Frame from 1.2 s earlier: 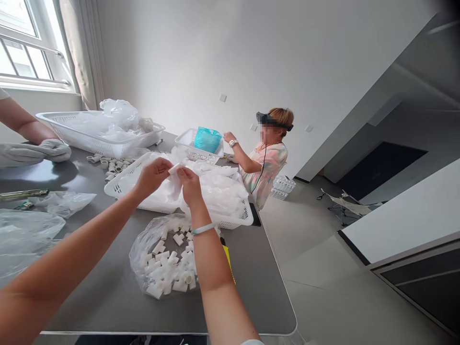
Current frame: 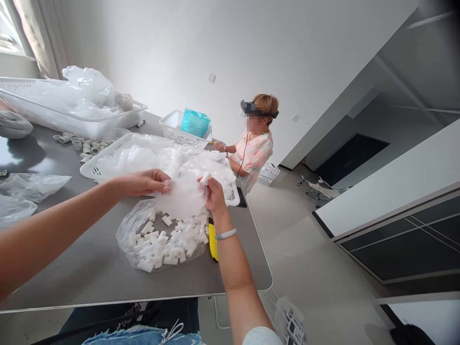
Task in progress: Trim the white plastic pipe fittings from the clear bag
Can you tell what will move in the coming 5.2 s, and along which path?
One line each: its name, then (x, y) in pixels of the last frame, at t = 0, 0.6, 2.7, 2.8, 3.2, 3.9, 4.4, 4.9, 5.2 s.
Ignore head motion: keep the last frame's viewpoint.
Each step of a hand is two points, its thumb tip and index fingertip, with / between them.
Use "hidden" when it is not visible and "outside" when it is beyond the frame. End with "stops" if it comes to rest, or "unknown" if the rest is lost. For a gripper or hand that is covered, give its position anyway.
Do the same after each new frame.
white plastic pipe fitting: hidden hidden (178, 214) (178, 214) (177, 209) (176, 211) (177, 214) (168, 204) (176, 210)
small translucent plastic bag: (183, 196) (177, 226) hidden hidden hidden hidden hidden hidden hidden
left hand: (174, 185)/(158, 192) (159, 252)/(147, 249) unknown
right hand: (207, 176)/(200, 182) (185, 220)/(187, 215) (180, 219)/(175, 221) (181, 219)/(175, 220) (187, 219)/(180, 220) (189, 225)/(179, 230) (177, 230)/(166, 238) (202, 214)/(195, 214) (180, 234)/(173, 240)

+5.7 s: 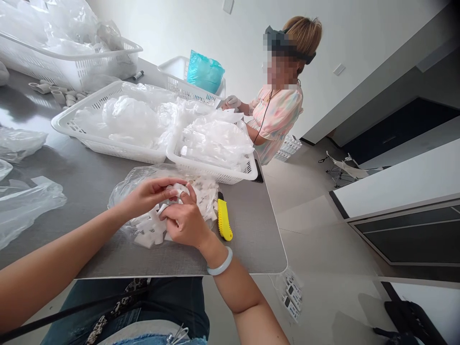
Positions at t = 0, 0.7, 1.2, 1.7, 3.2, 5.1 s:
left hand: (178, 191)/(187, 184) (175, 189)/(181, 183) (178, 195)/(181, 195) unknown
right hand: (167, 217)/(159, 225) (175, 211)/(167, 217) (167, 216)/(162, 224) (194, 195)/(182, 193) (201, 189)/(192, 190) (197, 188)/(188, 181)

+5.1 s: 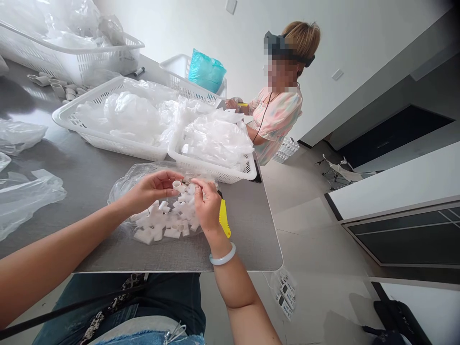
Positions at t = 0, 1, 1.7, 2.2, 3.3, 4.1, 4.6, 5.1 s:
yellow utility knife: (224, 217) (222, 217) (238, 220) (212, 203) (213, 209) stops
left hand: (178, 193)/(181, 181) (178, 189)/(180, 186) (177, 189)/(177, 186) (176, 191)/(175, 187) (179, 193)/(189, 186) (178, 193)/(184, 187) stops
right hand: (197, 185)/(188, 178) (222, 190)/(219, 185) (232, 201)/(224, 190) (188, 193)/(184, 189) (176, 193)/(189, 200) stops

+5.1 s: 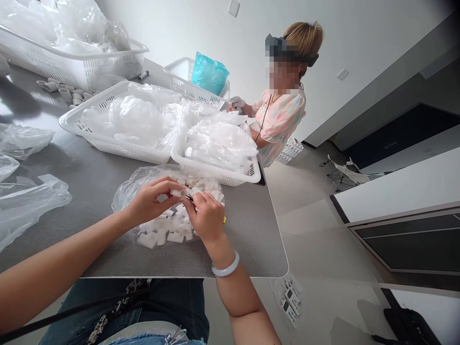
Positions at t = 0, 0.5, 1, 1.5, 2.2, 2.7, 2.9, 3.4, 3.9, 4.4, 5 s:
yellow utility knife: (214, 213) (214, 211) (196, 200) (197, 198) (197, 197) (196, 197) (199, 196) (197, 195) (198, 196) (198, 197) (214, 209)

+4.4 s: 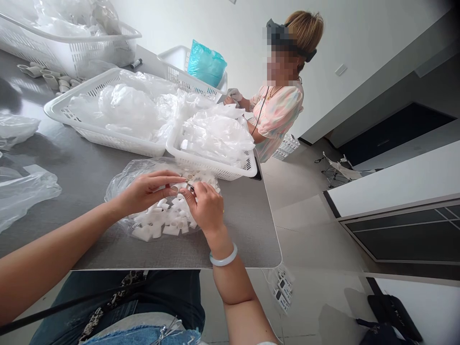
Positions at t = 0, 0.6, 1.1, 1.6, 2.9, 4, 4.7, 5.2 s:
yellow utility knife: (193, 191) (209, 202) (209, 203) (191, 194) (206, 204) (192, 194) stops
left hand: (174, 190)/(185, 183) (171, 186)/(184, 183) (173, 187)/(183, 184) (173, 183)/(180, 182) (176, 181)/(178, 189) (174, 182)/(180, 185) (177, 188)/(184, 182) (176, 194)/(184, 182)
right hand: (181, 190)/(192, 197) (178, 191)/(191, 199) (179, 190)/(192, 199) (174, 194)/(190, 198) (167, 199)/(187, 200) (173, 197)/(189, 199) (181, 190)/(190, 198) (179, 192)/(191, 196)

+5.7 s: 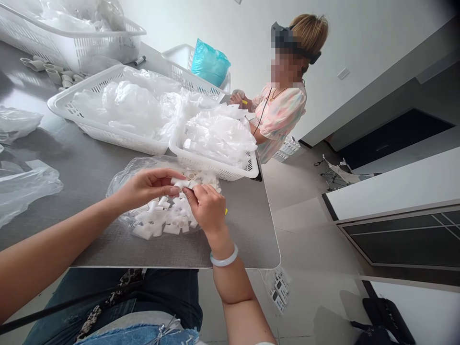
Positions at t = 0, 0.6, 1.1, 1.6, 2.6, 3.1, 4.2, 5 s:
yellow utility knife: (211, 201) (196, 191) stops
left hand: (178, 191)/(186, 180) (179, 193)/(186, 182) (180, 192)/(185, 182) (183, 193)/(187, 188) (178, 187)/(181, 183) (177, 179)/(180, 180) (178, 188)/(181, 177) (177, 190)/(180, 179)

